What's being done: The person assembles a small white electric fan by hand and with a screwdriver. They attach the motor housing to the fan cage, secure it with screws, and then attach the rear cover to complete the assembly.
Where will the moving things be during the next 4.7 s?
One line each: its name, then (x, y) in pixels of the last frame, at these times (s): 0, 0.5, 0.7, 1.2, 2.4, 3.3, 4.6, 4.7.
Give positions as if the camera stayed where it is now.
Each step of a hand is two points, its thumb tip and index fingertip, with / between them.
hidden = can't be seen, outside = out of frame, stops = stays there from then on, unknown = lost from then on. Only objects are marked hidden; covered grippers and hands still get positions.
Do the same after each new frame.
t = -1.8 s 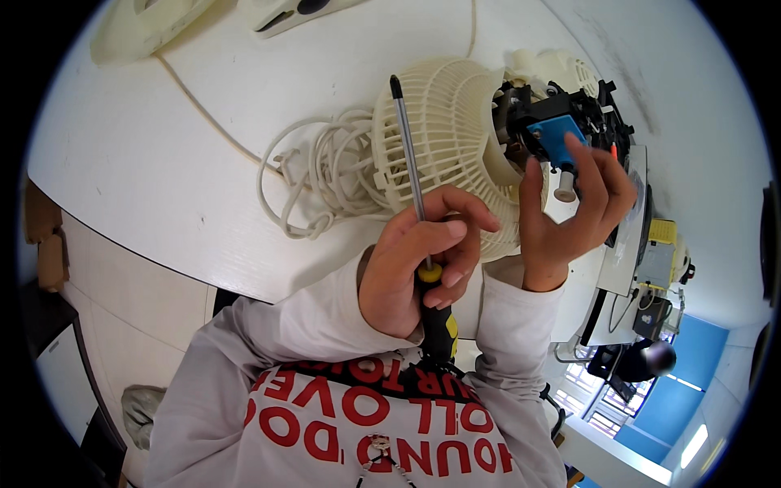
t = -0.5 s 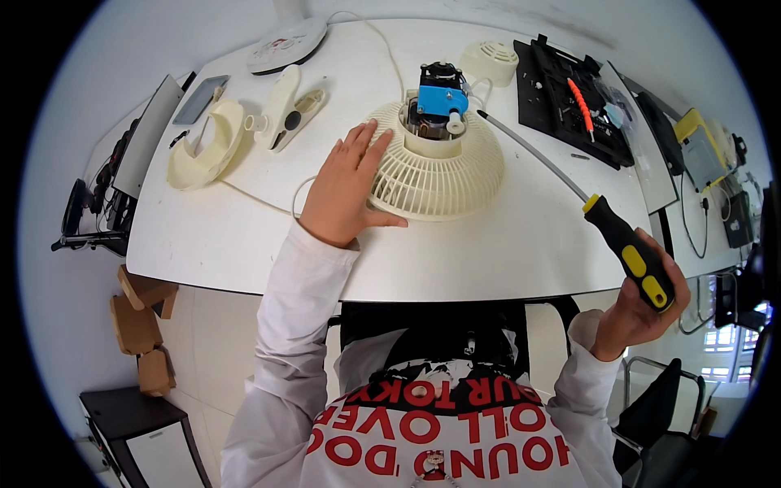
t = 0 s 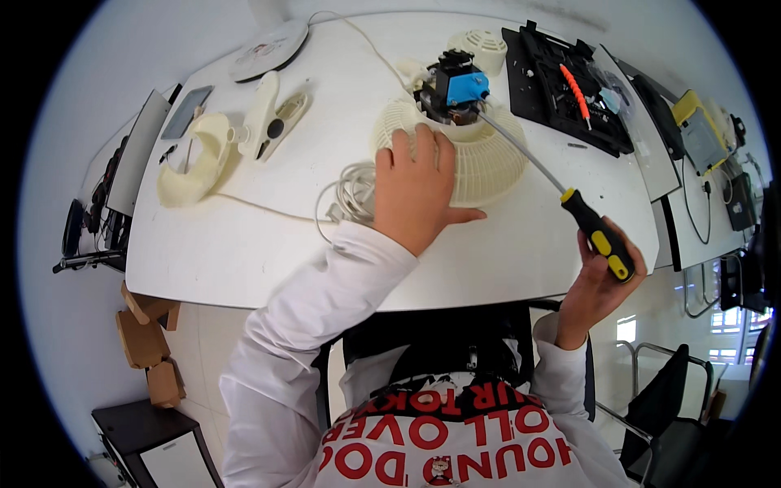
black and yellow screwdriver: (564, 192) (550, 214) (555, 215) (555, 211) (533, 208) (534, 200) (542, 192) (544, 186)
left hand: (465, 215)/(438, 143) (451, 130)/(459, 43) (458, 130)/(463, 49) (458, 123)/(461, 53) (455, 119)/(460, 53) (454, 116)/(456, 51) (450, 112)/(453, 51) (449, 111)/(455, 52)
right hand: (601, 258)/(626, 241) (593, 269)/(614, 250) (596, 271)/(616, 253) (593, 269)/(617, 251) (546, 293)/(571, 265) (555, 284)/(588, 252) (572, 276)/(597, 251) (593, 266)/(602, 239)

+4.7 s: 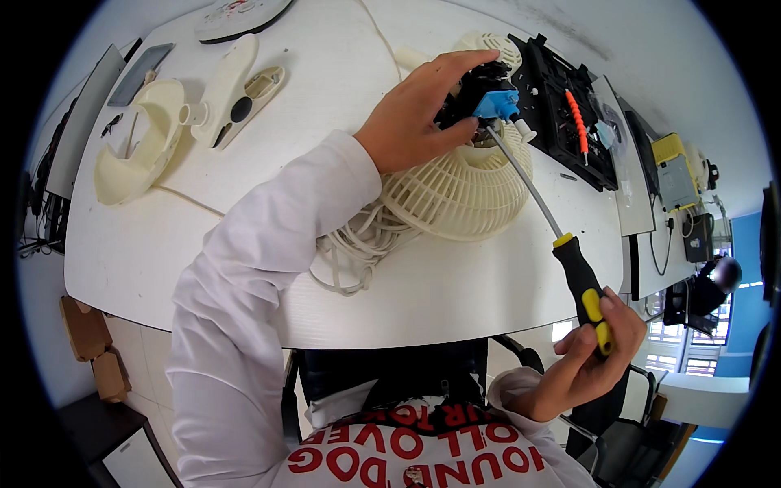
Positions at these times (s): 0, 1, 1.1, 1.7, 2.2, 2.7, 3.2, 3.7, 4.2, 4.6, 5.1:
black and yellow screwdriver: (559, 234) (554, 246) (629, 247) (559, 224) (554, 223) (561, 224) (567, 217) (582, 213) (587, 212) (574, 218) (574, 216)
right hand: (595, 325)/(606, 299) (611, 297)/(598, 274) (634, 309)/(629, 280) (558, 299)/(584, 276) (554, 299)/(580, 276) (573, 300)/(598, 271) (605, 282)/(600, 265) (607, 284)/(623, 261) (616, 293)/(650, 265) (611, 299)/(626, 262) (600, 291)/(625, 260)

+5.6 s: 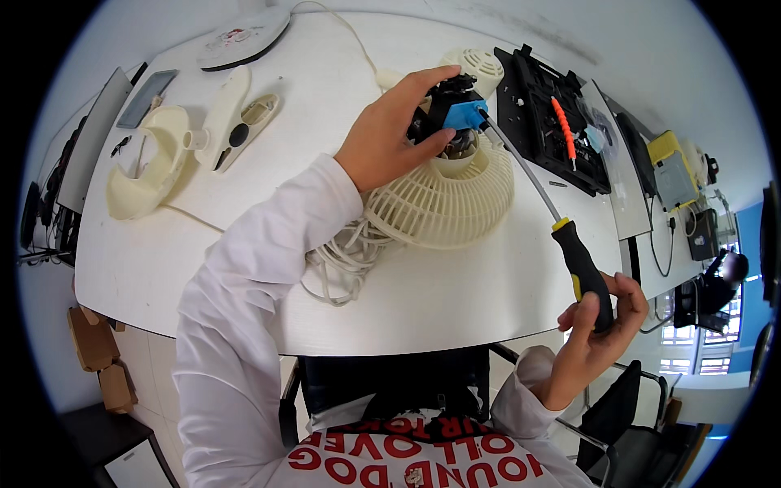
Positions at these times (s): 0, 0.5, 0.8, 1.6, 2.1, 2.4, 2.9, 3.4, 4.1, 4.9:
right hand: (588, 292)/(617, 274) (586, 298)/(621, 275) (587, 301)/(643, 279) (588, 290)/(651, 276) (607, 285)/(633, 256) (588, 296)/(646, 278) (588, 291)/(622, 260) (561, 289)/(625, 255) (564, 291)/(631, 268) (567, 294)/(647, 268)

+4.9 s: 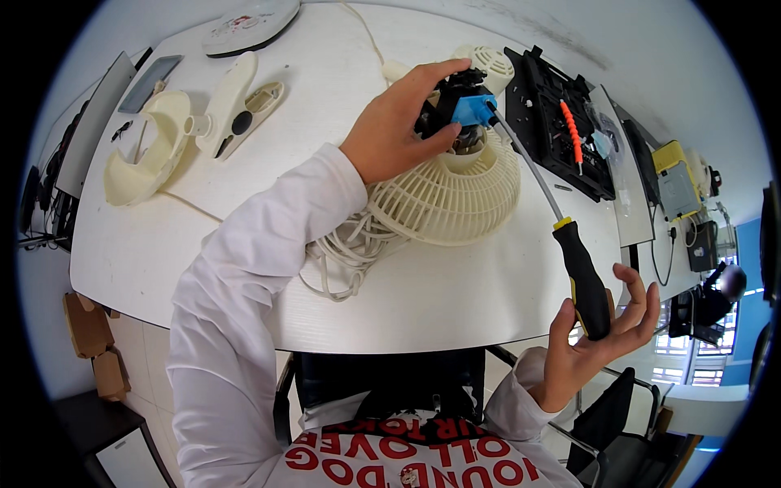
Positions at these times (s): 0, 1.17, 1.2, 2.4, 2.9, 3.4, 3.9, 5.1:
black and yellow screwdriver: (559, 216) (565, 215) (565, 214) (533, 222) (519, 222) (566, 227) (527, 235) (536, 230)
right hand: (571, 300)/(652, 278) (589, 291)/(633, 276) (589, 292)/(634, 276) (546, 280)/(556, 251) (551, 270)/(515, 251) (559, 277)/(573, 250) (530, 282)/(541, 258) (535, 275)/(546, 253)

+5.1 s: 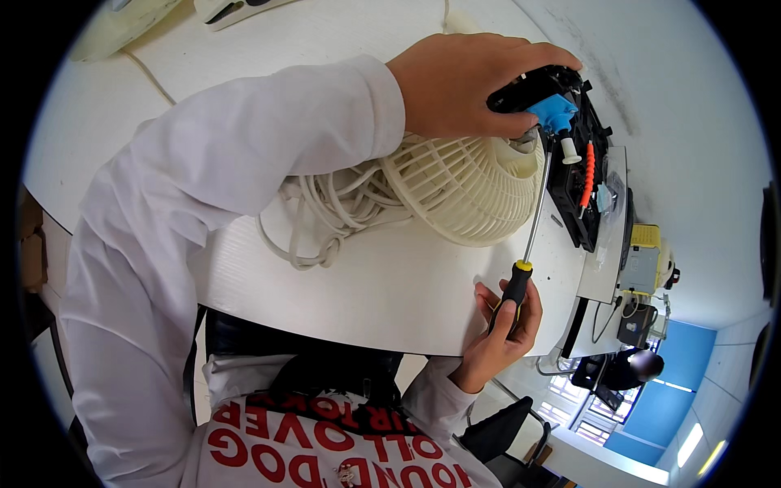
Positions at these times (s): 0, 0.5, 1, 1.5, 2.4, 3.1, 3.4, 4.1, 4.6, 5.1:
black and yellow screwdriver: (527, 254) (531, 253) (538, 257) (558, 260) (578, 258) (570, 259) (571, 261) (575, 257) (570, 255) (577, 254)
right hand: (510, 299)/(526, 280) (502, 300)/(526, 284) (512, 302)/(538, 288) (548, 313)/(563, 298) (579, 334)/(598, 320) (573, 338)/(608, 327) (578, 339)/(597, 324) (567, 342)/(602, 330) (564, 340)/(592, 327) (573, 331)/(600, 326)

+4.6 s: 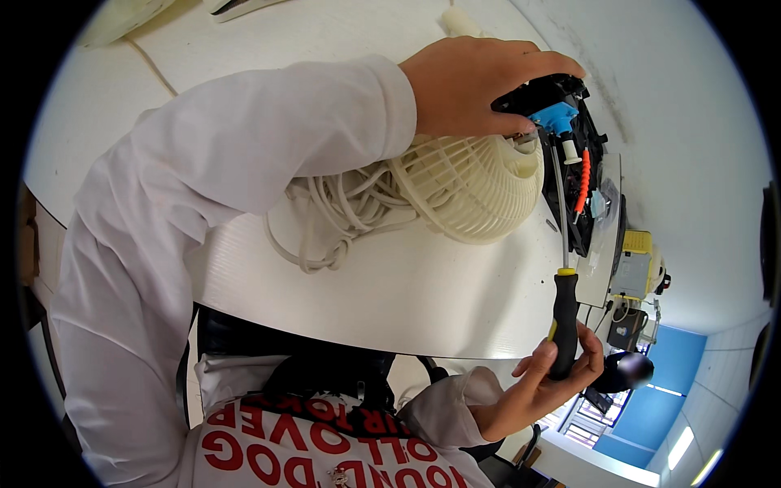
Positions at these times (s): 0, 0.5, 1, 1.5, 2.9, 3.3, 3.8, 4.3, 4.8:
black and yellow screwdriver: (566, 260) (573, 259) (587, 255) (582, 255) (585, 251) (576, 252) (565, 248) (574, 249) (575, 247)
right hand: (561, 342)/(587, 330) (569, 334)/(595, 329) (596, 338)/(609, 326) (596, 334)/(605, 316) (593, 330)/(607, 312) (565, 325)/(614, 319) (570, 315)/(592, 299) (584, 315)/(601, 309) (588, 312)/(611, 309)

